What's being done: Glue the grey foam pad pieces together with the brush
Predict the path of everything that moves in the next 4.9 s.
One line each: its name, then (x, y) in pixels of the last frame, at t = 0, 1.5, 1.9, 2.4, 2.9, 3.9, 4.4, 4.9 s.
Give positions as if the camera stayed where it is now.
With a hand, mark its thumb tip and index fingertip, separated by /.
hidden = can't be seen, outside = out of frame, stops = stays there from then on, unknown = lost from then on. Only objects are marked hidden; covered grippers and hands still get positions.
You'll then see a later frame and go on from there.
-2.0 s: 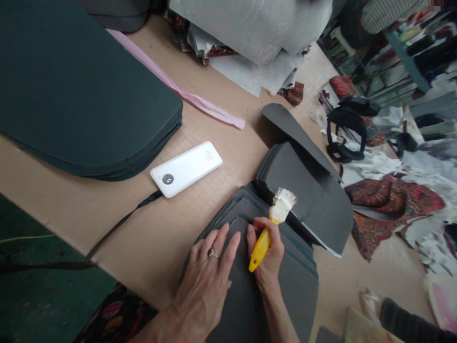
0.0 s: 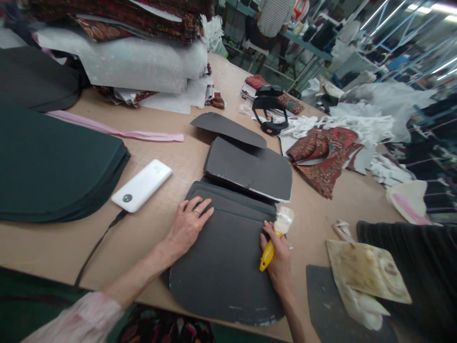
yellow-handled glue brush: (275, 241) (272, 266) (274, 266) (273, 266) (273, 266) (266, 263) (253, 261) (233, 258)
left hand: (200, 215)/(214, 210) (184, 241)/(183, 219) (190, 228)/(190, 217) (194, 223)/(194, 219) (196, 216)/(202, 205) (220, 240)/(226, 220) (75, 207)/(70, 190) (42, 201)/(52, 200)
right hand: (263, 237)/(264, 226) (258, 262)/(260, 253) (259, 259)/(263, 251) (259, 262)/(261, 254) (258, 262)/(261, 254) (252, 260)/(254, 249) unknown

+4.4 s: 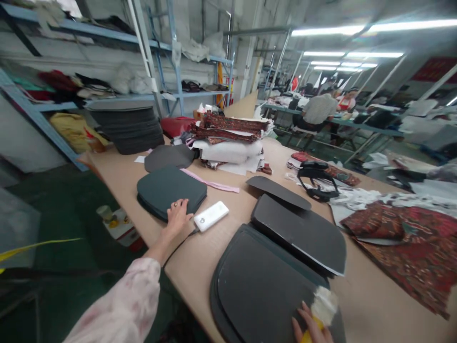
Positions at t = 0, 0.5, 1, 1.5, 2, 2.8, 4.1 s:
yellow-handled glue brush: (292, 302) (272, 274) (199, 189) (326, 265) outside (321, 210) (322, 202)
dark green foam pad: (171, 187) (169, 185) (165, 183) (260, 247) (275, 289) (276, 269) (276, 269)
grey foam pad: (278, 192) (278, 192) (278, 192) (278, 192) (278, 192) (281, 189) (293, 220)
left hand: (190, 211)/(190, 203) (180, 205)/(181, 206) (180, 203)/(183, 200) (209, 241)/(216, 243) (231, 286)/(248, 278) (257, 188)/(266, 178) (286, 236)/(294, 232)

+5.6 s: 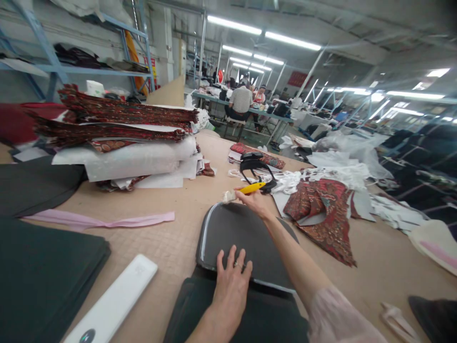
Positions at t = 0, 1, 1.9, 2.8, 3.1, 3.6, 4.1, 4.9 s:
yellow-handled glue brush: (244, 191) hidden (287, 206) (320, 224) (324, 240) (356, 315) (311, 285) (261, 261)
left hand: (249, 275)/(253, 264) (238, 273)/(252, 264) (238, 269)/(252, 262) (240, 268)/(253, 262) (240, 267)/(252, 261) (241, 268)/(253, 262) (217, 240)/(220, 222) (211, 261)/(223, 231)

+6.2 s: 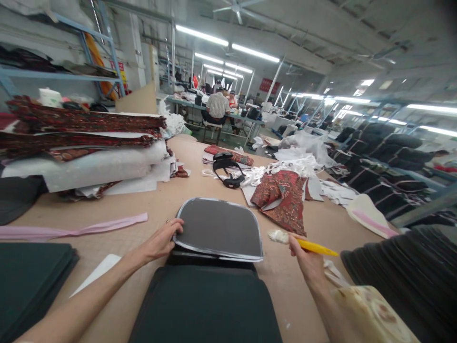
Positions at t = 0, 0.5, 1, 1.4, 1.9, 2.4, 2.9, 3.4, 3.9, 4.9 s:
yellow-handled glue brush: (301, 244) (297, 248) (330, 289) outside outside outside outside outside outside outside
grey foam pad: (218, 228) (239, 215) (256, 258) (249, 299) (221, 325) outside outside outside outside outside
left hand: (167, 243)/(181, 236) (202, 200)/(197, 199) (157, 260)/(143, 237) unknown
right hand: (291, 236)/(289, 236) (276, 252)/(283, 237) (306, 279)/(297, 265) outside/(332, 298) outside outside outside outside outside outside

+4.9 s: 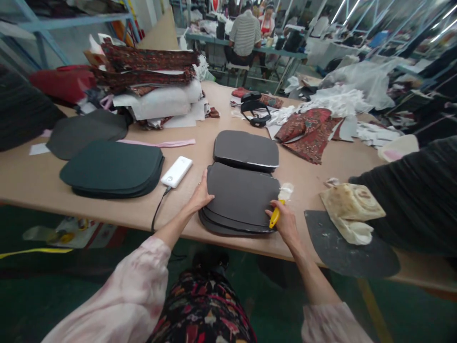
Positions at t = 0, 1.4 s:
yellow-handled glue brush: (279, 207) (453, 256)
left hand: (215, 197)/(205, 170) (218, 191)/(221, 185)
right hand: (266, 210)/(268, 203) outside/(428, 244)

